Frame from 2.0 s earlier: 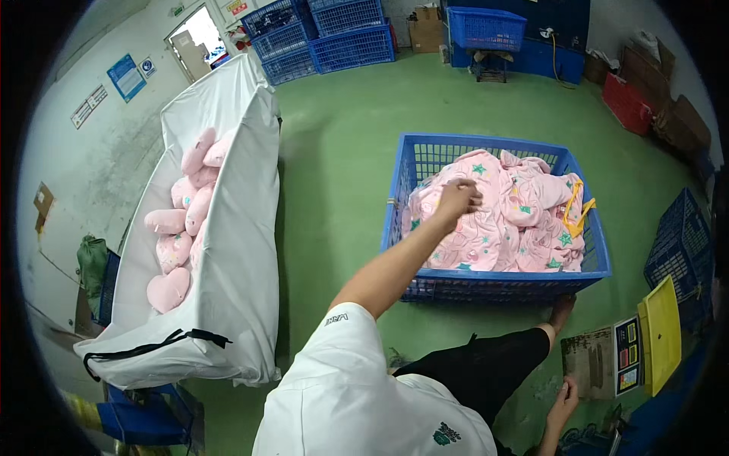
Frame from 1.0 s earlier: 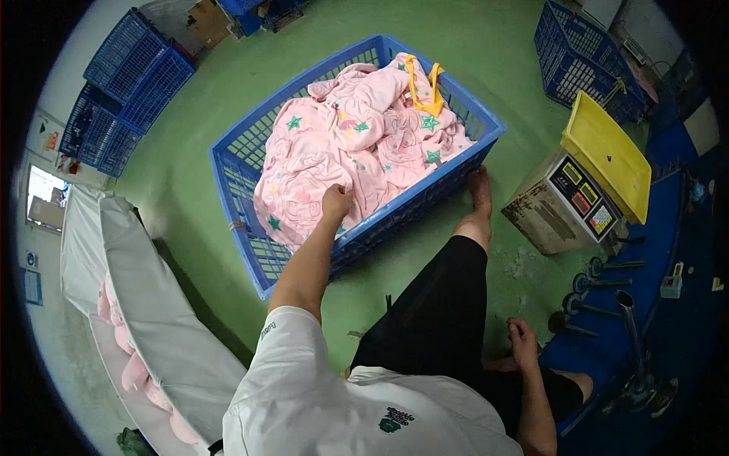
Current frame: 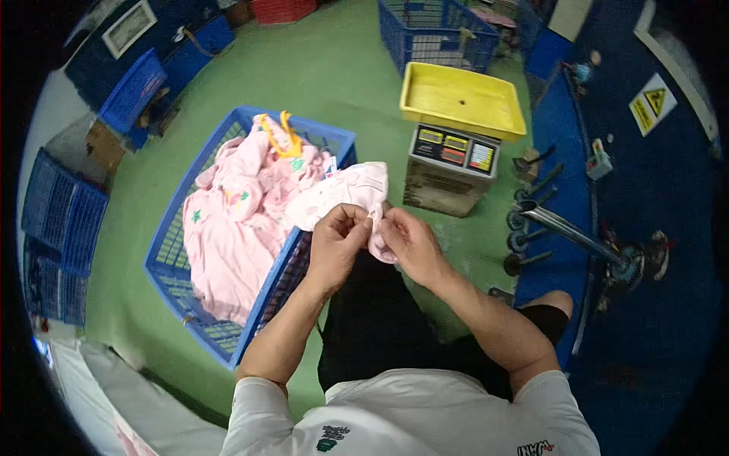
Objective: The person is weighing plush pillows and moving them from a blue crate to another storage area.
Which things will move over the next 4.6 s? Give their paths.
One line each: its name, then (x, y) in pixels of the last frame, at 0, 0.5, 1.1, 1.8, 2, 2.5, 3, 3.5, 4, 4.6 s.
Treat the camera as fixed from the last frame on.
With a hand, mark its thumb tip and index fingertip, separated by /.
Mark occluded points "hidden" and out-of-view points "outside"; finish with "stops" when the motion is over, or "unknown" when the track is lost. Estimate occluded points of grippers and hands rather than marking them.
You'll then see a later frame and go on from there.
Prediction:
pink heart-shaped plush pillow: (342, 199) (508, 257) (517, 246) (549, 201) (552, 206) (549, 214) (541, 199) (533, 201) (538, 179) (553, 152)
left hand: (363, 221)/(363, 219) (499, 205)/(501, 206) (512, 206)/(509, 196) (499, 190)/(486, 162) (501, 181)/(487, 150) (481, 202)/(469, 163) (485, 178)/(466, 144) (479, 203)/(469, 185) (516, 194)/(502, 186) (532, 147)/(516, 146)
right hand: (385, 228)/(380, 230) (508, 216)/(498, 209) (557, 237)/(547, 229) (587, 195)/(587, 210) (595, 196)/(594, 210) (584, 200)/(587, 214) (591, 189)/(589, 203) (588, 186)/(586, 200) (581, 187)/(578, 197) (581, 174)/(577, 180)

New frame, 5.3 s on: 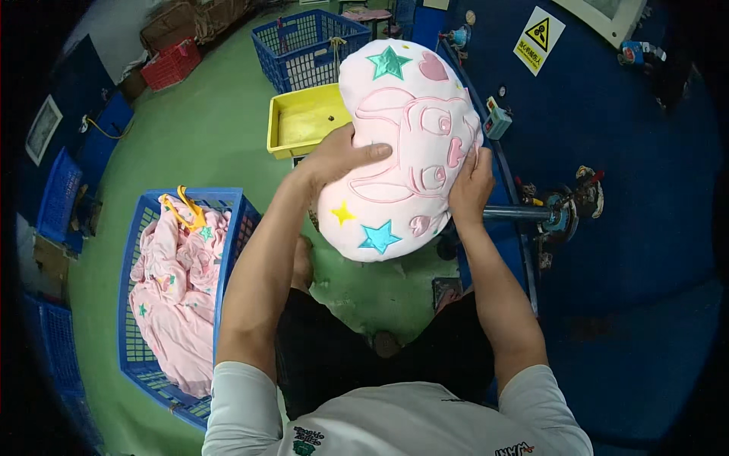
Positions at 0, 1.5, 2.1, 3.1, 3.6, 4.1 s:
pink heart-shaped plush pillow: (404, 150) (417, 246) (420, 241) (359, 182) (355, 147) (332, 118)
left hand: (385, 159)/(374, 140) (396, 238)/(384, 190) (406, 226)/(394, 178) (354, 236)/(341, 209) (316, 191)/(297, 158) (306, 131)/(303, 128)
right hand: (464, 151)/(465, 159) (421, 220)/(445, 205) (431, 208)/(456, 204) (420, 178)/(437, 194) (421, 181)/(434, 190) (411, 194)/(426, 192)

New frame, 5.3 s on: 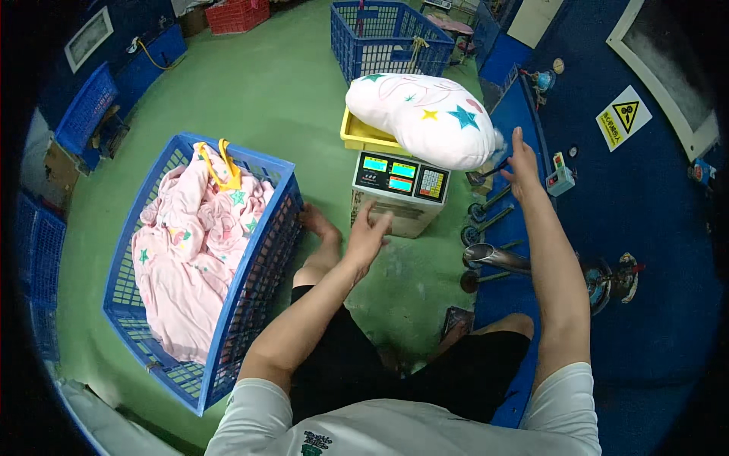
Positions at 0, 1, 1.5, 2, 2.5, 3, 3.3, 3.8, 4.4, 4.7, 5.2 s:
pink heart-shaped plush pillow: (424, 116) (386, 239) (508, 242) (485, 214) (449, 193) (420, 121) (418, 114) (418, 114) (410, 113) (353, 191) (308, 306)
left hand: (389, 216)/(378, 206) (374, 264)/(380, 256) (509, 283)/(501, 275) (475, 232)/(462, 222) (410, 247)/(400, 220) (392, 129)/(386, 132) (368, 185)/(369, 191) (370, 275)/(368, 272) (377, 131)/(369, 123) (273, 207)/(275, 205) (312, 296)/(306, 261)
right hand: (512, 132)/(507, 147) (458, 281)/(469, 264) (540, 305)/(542, 293) (496, 292)/(501, 277) (448, 275)/(459, 255) (488, 236)/(493, 228) (493, 229)/(497, 234) (485, 217)/(486, 216) (470, 126)/(469, 135) (392, 228)/(397, 204) (326, 354)/(321, 349)

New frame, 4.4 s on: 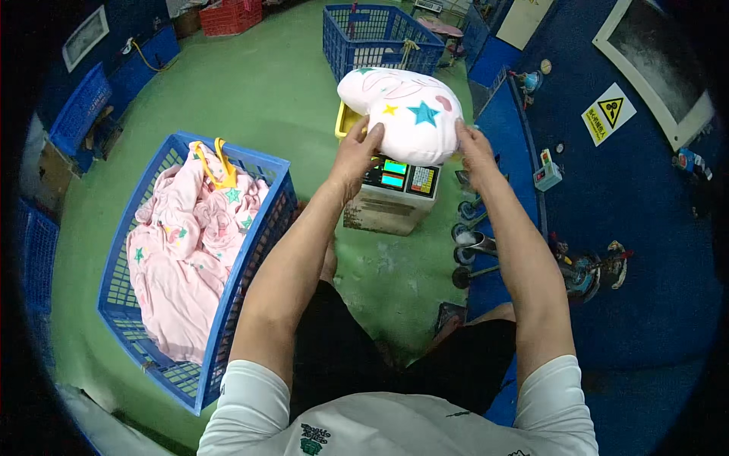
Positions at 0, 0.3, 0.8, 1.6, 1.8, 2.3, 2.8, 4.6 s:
pink heart-shaped plush pillow: (403, 112) (351, 183) (306, 297) (321, 305) (315, 310) (306, 308) (255, 297) hidden
left hand: (372, 128)/(364, 121) (275, 198)/(276, 197) (311, 287)/(304, 253) (256, 271)/(270, 260) (245, 262)/(274, 244) (285, 322)/(289, 308) (237, 317)/(236, 303) (200, 278)/(202, 282)
right hand: (460, 123)/(459, 133) (388, 217)/(392, 196) (325, 344)/(319, 340) (323, 306)/(323, 272) (310, 332)/(303, 295) (295, 321)/(287, 284) (369, 274)/(361, 253) (397, 321)/(394, 317)

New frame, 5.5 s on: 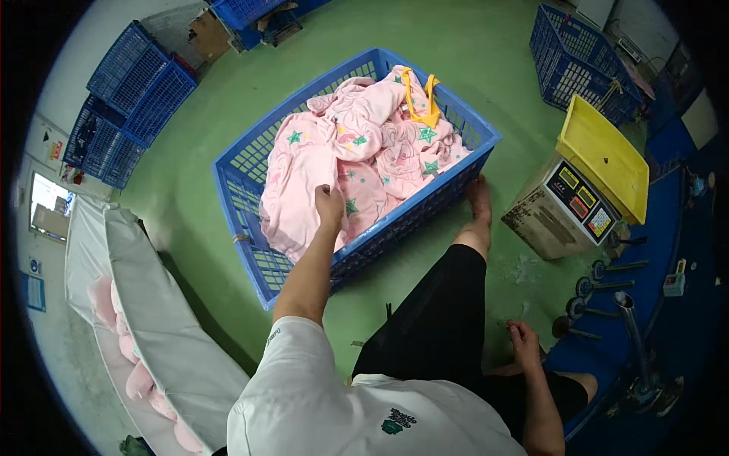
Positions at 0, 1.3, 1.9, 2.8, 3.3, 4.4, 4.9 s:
pink heart-shaped plush pillow: (302, 199) (565, 298) (570, 311) (595, 330) (611, 338) (627, 311) (618, 311)
left hand: (339, 188)/(335, 187) (595, 280)/(590, 287) (618, 291)/(611, 292) (636, 300)/(626, 299) (592, 310)/(593, 290) (614, 267)/(621, 225) (592, 286)/(599, 240)
right hand: (512, 330)/(509, 326) (589, 291)/(587, 283) (605, 308)/(602, 296) (618, 343)/(611, 332) (648, 334)/(651, 338) (663, 334)/(655, 341) (660, 326)/(653, 335)

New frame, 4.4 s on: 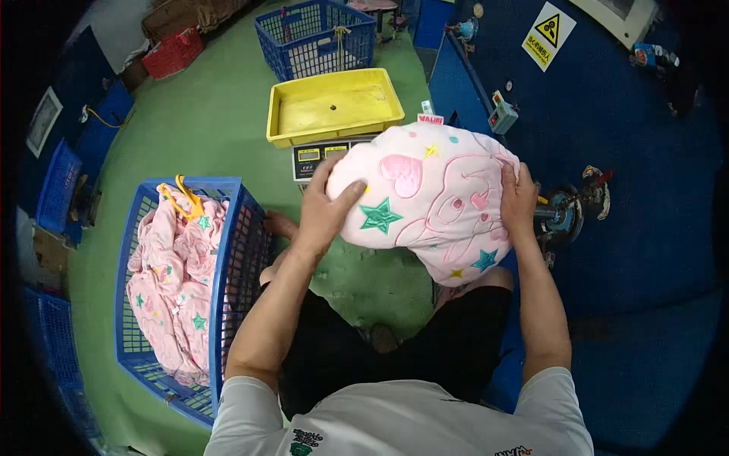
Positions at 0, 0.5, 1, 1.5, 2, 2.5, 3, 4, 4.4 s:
pink heart-shaped plush pillow: (427, 199) (420, 208) (412, 196) (396, 183) (421, 158) (412, 135) (413, 150) (406, 221) (391, 222)
left hand: (361, 190)/(338, 153) (359, 223)/(332, 185) (342, 207)/(322, 178) (373, 217)/(365, 203) (395, 165)/(395, 165) (379, 153)/(370, 142) (393, 175)/(378, 160) (389, 227)/(387, 172) (416, 304)/(409, 282)
right hand: (505, 165)/(508, 177) (494, 164)/(499, 176) (496, 157)/(498, 172) (479, 147)/(479, 163) (489, 148)/(483, 158) (474, 157)/(473, 158) (471, 153)/(477, 146) (409, 212)/(432, 192) (412, 212)/(433, 178)

